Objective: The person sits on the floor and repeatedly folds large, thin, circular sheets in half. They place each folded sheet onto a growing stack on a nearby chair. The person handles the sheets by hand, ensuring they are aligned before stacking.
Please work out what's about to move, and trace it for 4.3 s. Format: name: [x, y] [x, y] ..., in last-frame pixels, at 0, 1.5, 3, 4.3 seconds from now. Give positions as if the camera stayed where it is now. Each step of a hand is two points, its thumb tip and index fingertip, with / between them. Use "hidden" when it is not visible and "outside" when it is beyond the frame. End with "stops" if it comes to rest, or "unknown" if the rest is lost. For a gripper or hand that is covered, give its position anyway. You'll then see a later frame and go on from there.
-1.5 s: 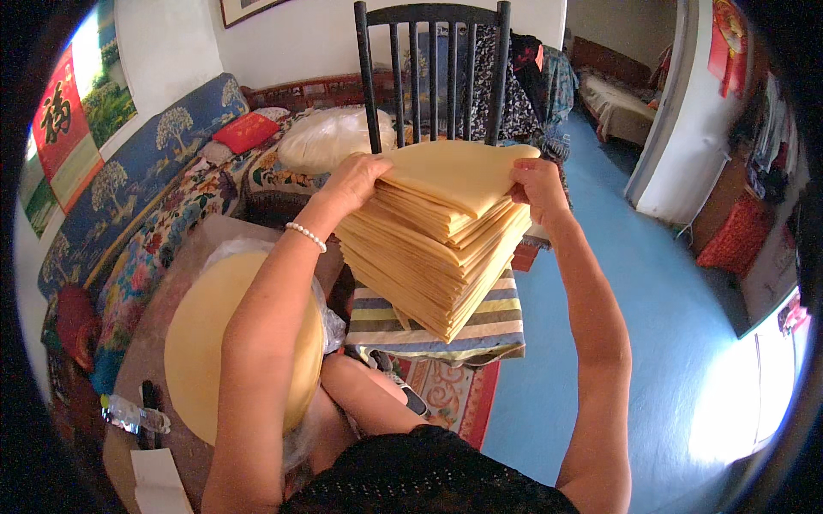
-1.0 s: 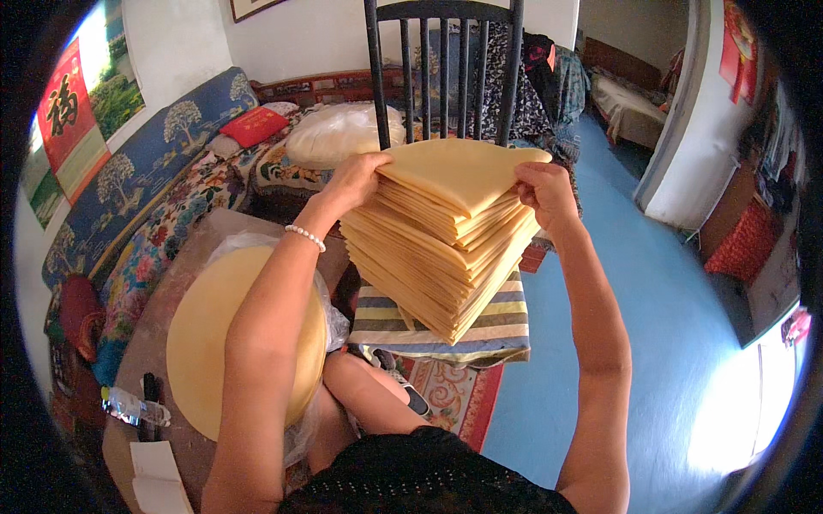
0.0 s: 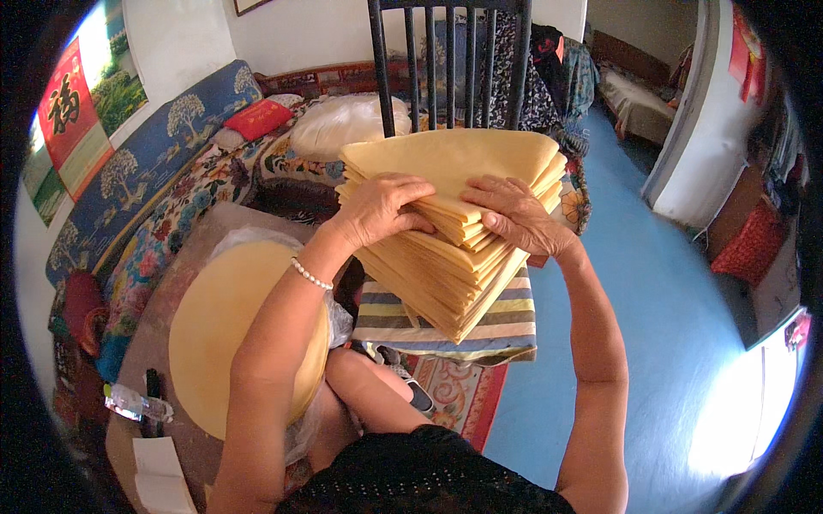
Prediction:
folded thin yellow sheet: [453, 161] [435, 164] stops
left hand: [425, 224]/[429, 190] [288, 427]/[268, 406] [271, 421]/[261, 412] [299, 359]/[291, 349]
right hand: [483, 222]/[468, 195] [328, 381]/[322, 368] [314, 377]/[309, 376] [319, 341]/[304, 340]

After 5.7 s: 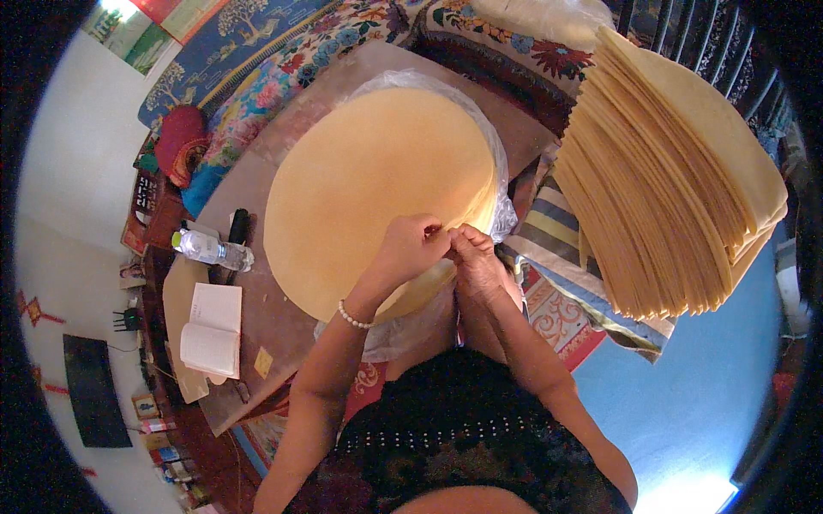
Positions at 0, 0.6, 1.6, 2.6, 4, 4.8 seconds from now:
large round thin yellow sheet: [378, 200] [355, 215] [340, 217] [348, 195] [358, 243] [365, 199]
left hand: [447, 236]/[438, 235] [418, 223]/[418, 227] [387, 292]/[367, 277] [257, 202]/[258, 200] [319, 354]/[317, 345] [283, 192]/[283, 194]
right hand: [451, 233]/[447, 237] [485, 244]/[486, 250] [394, 257]/[395, 246] [436, 111]/[441, 113] [509, 270]/[494, 259] [452, 132]/[451, 133]

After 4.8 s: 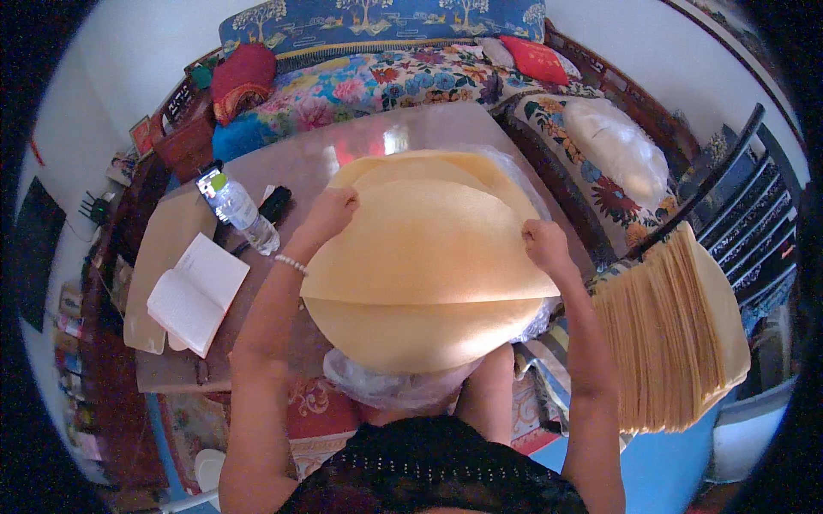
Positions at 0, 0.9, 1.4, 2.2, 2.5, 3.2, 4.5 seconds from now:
large round thin yellow sheet: [431, 254] [425, 207] [411, 144] [406, 286] [415, 292] [418, 281] [413, 273]
left hand: [354, 202]/[351, 204] [372, 272]/[366, 243] [448, 196]/[436, 169] [303, 318]/[292, 297] [271, 328]/[258, 310] [277, 309]/[273, 293] [433, 352]/[426, 312]
right hand: [529, 235]/[527, 235] [498, 249]/[495, 240] [486, 93]/[476, 86] [529, 321]/[542, 291] [533, 311]/[547, 299] [544, 293]/[546, 296] [506, 308]/[493, 320]

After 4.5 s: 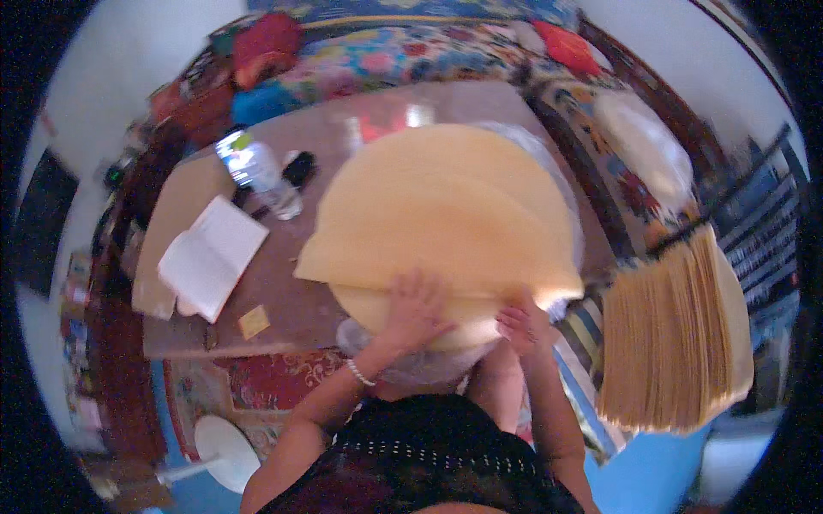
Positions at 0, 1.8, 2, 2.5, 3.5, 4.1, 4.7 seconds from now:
large round thin yellow sheet: [435, 244] [439, 256] [445, 252] [443, 251] [518, 214] [738, 332] [739, 337]
left hand: [448, 327]/[445, 285] [479, 356]/[485, 341] [440, 314]/[437, 298] [436, 312]/[418, 270] [438, 261]/[447, 243] [717, 280]/[733, 291] [710, 302]/[731, 311]
right hand: [526, 288]/[511, 299] [412, 293]/[422, 290] [407, 302]/[413, 293] [462, 246]/[459, 221] [575, 212]/[581, 201] [747, 365]/[748, 364] [745, 382]/[756, 384]

